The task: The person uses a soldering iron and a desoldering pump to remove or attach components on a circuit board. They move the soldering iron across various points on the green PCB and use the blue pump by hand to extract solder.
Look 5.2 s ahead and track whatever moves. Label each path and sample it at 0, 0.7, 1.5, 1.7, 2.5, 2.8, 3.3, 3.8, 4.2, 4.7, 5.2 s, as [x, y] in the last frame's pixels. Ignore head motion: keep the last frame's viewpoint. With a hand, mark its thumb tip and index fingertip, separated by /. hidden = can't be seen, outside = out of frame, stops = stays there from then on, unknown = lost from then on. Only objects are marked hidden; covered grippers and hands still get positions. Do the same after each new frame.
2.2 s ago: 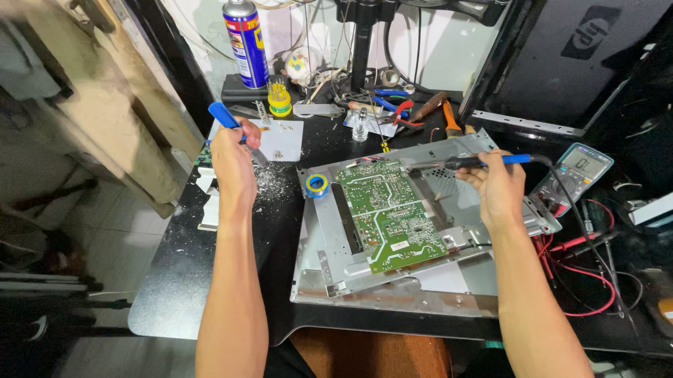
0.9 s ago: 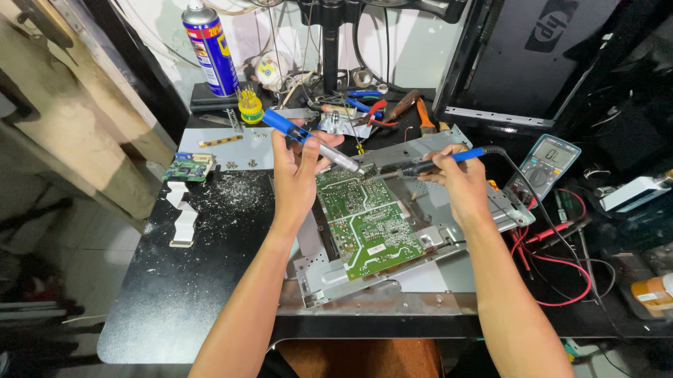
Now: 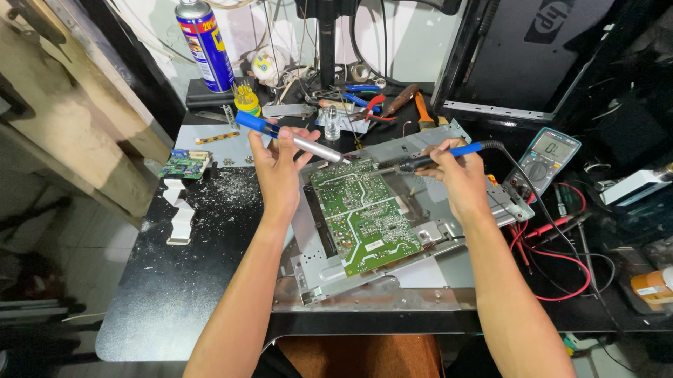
blue and silver desoldering pump: [292, 140] [311, 144] [326, 144] [333, 143] [211, 138] [201, 151] [205, 151] [203, 149] [204, 150] [194, 144] [267, 131]
blue-handled soldering iron: [431, 159] [431, 160] [430, 160] [432, 159] [447, 153] [447, 152] [445, 153] [443, 155] [441, 156] stops
left hand: [285, 129]/[277, 124] [308, 136]/[301, 127] [333, 142]/[322, 131] [344, 142]/[333, 134] [168, 122]/[207, 116] [154, 129]/[190, 139] [194, 136]/[210, 147] [198, 139]/[209, 142] [196, 140]/[206, 141] [188, 130]/[189, 127] [257, 125]/[258, 113]
right hand: [436, 153]/[439, 152] [436, 155]/[439, 152] [436, 154]/[439, 153] [438, 153]/[443, 151] [455, 145]/[459, 144] [455, 145]/[458, 146] [454, 146]/[456, 144] [453, 147]/[455, 146] [450, 147]/[453, 148] [448, 148]/[443, 151] [447, 148]/[442, 151]

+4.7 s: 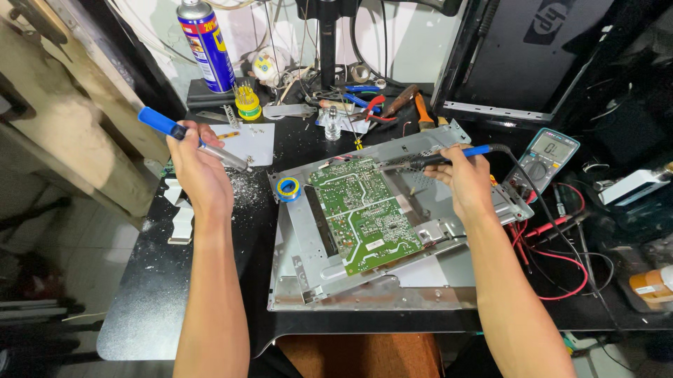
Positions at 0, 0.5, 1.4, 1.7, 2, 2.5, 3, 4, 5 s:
blue and silver desoldering pump: [196, 143] [268, 131] [334, 129] [334, 129] [338, 130] [316, 125] [212, 150] [204, 149] [201, 147]
blue-handled soldering iron: [440, 159] [439, 159] [439, 159] [438, 159] [440, 158] [454, 152] [452, 153] [444, 156] [443, 158]
left hand: [190, 130]/[192, 127] [259, 125]/[260, 113] [335, 121]/[332, 111] [335, 122]/[332, 112] [341, 124]/[339, 115] [309, 113]/[313, 98] [159, 129]/[207, 142] [197, 141]/[213, 148] [201, 143]/[201, 134]
right hand: [448, 148]/[443, 151] [447, 148]/[442, 152] [449, 149]/[446, 149] [449, 148]/[443, 151] [448, 149]/[446, 151] [464, 145]/[464, 147] [461, 146]/[463, 147] [454, 148]/[454, 149] [452, 148]/[453, 150]

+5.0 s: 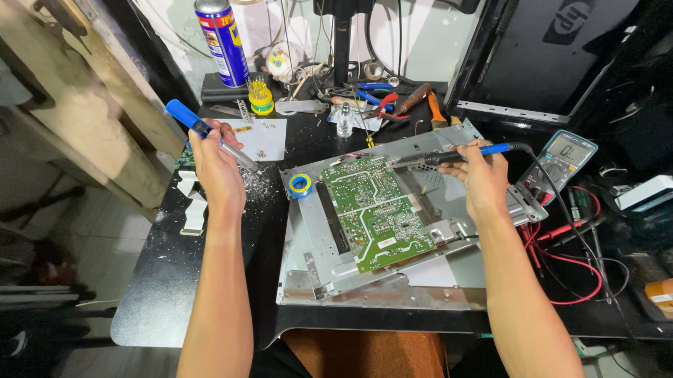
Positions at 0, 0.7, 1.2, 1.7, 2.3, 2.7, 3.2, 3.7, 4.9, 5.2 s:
blue and silver desoldering pump: [214, 138] [220, 134] [238, 128] [283, 135] [310, 122] [310, 127] [332, 131] [335, 133] [216, 136] [221, 135]
blue-handled soldering iron: [455, 155] [452, 155] [446, 156] [443, 159] [441, 159] [441, 157] [442, 157] [442, 157] [460, 150] [460, 149]
left hand: [215, 133]/[215, 124] [221, 127]/[217, 113] [237, 125]/[233, 107] [278, 130]/[265, 110] [302, 113]/[292, 99] [304, 116]/[293, 106] [333, 126]/[325, 113] [338, 128]/[329, 116] [189, 115]/[207, 124] [211, 121]/[227, 133]
right hand: [465, 146]/[467, 147] [462, 145]/[465, 145] [452, 149]/[454, 150] [449, 154]/[452, 151] [445, 153]/[450, 151] [447, 152]/[450, 150] [447, 152]/[450, 150] [447, 152]/[451, 150] [470, 144]/[473, 141] [470, 143]/[473, 143]

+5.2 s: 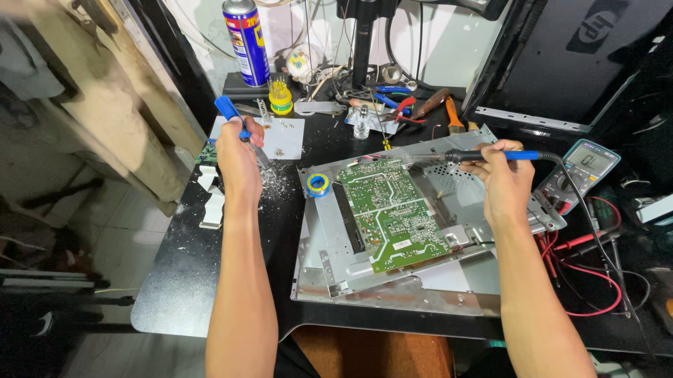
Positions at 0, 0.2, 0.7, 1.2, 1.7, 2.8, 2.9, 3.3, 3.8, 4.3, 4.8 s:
blue and silver desoldering pump: [244, 134] [242, 133] [243, 136] [243, 135] [251, 133] [250, 133] [250, 133] [276, 122] [351, 141] [355, 143] [361, 145]
blue-handled soldering iron: [478, 155] [478, 155] [479, 157] [467, 161] [463, 163] [463, 163] [463, 163] [463, 164] [463, 165] [463, 164] [477, 156]
left hand: [235, 120]/[250, 132] [232, 120]/[244, 125] [235, 124]/[246, 129] [234, 123]/[243, 126] [240, 120]/[255, 126] [237, 119]/[251, 123] [236, 120]/[252, 124] [268, 113]/[268, 104] [353, 135]/[348, 126] [360, 137]/[355, 128] [366, 137]/[361, 126]
right hand: [489, 150]/[492, 149] [489, 150]/[491, 149] [489, 151]/[491, 149] [476, 154]/[480, 152] [472, 156]/[475, 155] [471, 158]/[473, 156] [470, 159]/[472, 157] [468, 159]/[471, 157] [468, 159]/[472, 157] [468, 158]/[472, 156] [489, 150]/[493, 148]

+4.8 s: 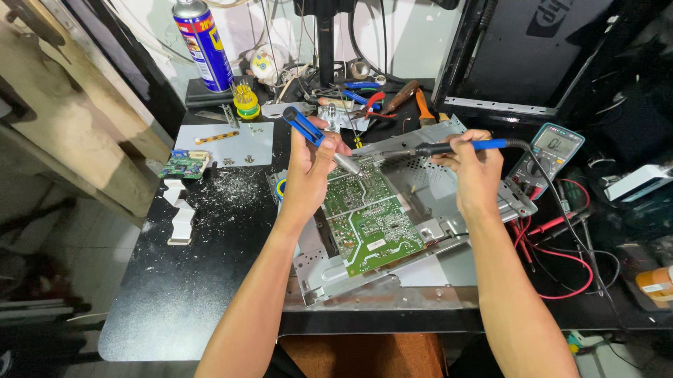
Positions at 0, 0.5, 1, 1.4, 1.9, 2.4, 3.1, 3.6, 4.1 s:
blue and silver desoldering pump: [327, 146] [216, 141] [202, 143] [202, 145] [197, 136] [271, 131] [294, 138] [312, 143] [316, 144]
blue-handled soldering iron: [447, 148] [449, 149] [448, 150] [441, 151] [433, 156] stops
left hand: [330, 138]/[326, 127] [146, 132]/[209, 133] [187, 131]/[203, 136] [197, 136]/[205, 135] [196, 126]/[190, 116] [260, 125]/[260, 113] [286, 130]/[286, 123] [308, 136]/[306, 129] [313, 138]/[312, 130]
right hand: [458, 141]/[461, 139] [460, 141]/[463, 140] [459, 142]/[461, 140] [451, 145]/[453, 143] [441, 148]/[442, 147] [440, 150]/[443, 148] stops

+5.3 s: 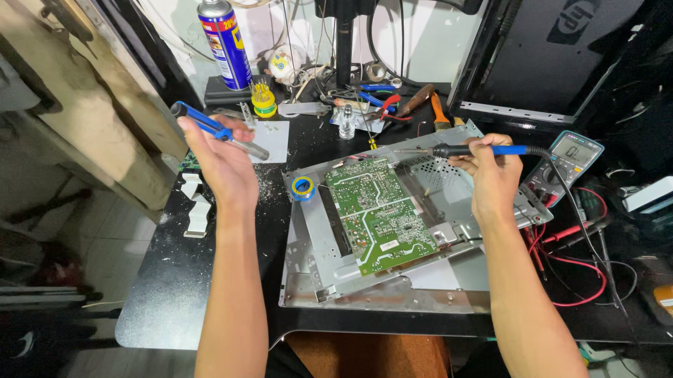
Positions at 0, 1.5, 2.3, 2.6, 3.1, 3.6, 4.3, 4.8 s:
blue and silver desoldering pump: [228, 136] [308, 133] [341, 135] [343, 135] [346, 137] [357, 141] [222, 142] [230, 130]
left hand: [177, 124]/[217, 124] [300, 129]/[303, 119] [339, 130]/[336, 120] [345, 132]/[341, 121] [348, 134]/[344, 123] [358, 136]/[355, 124] [160, 125]/[212, 130] [210, 119]/[224, 120]
right hand: [477, 144]/[481, 143] [467, 148]/[469, 149] [468, 148]/[467, 149] [467, 148]/[467, 149] [466, 149]/[467, 151] [479, 144]/[480, 146] [478, 144]/[481, 145] [471, 145]/[467, 149]

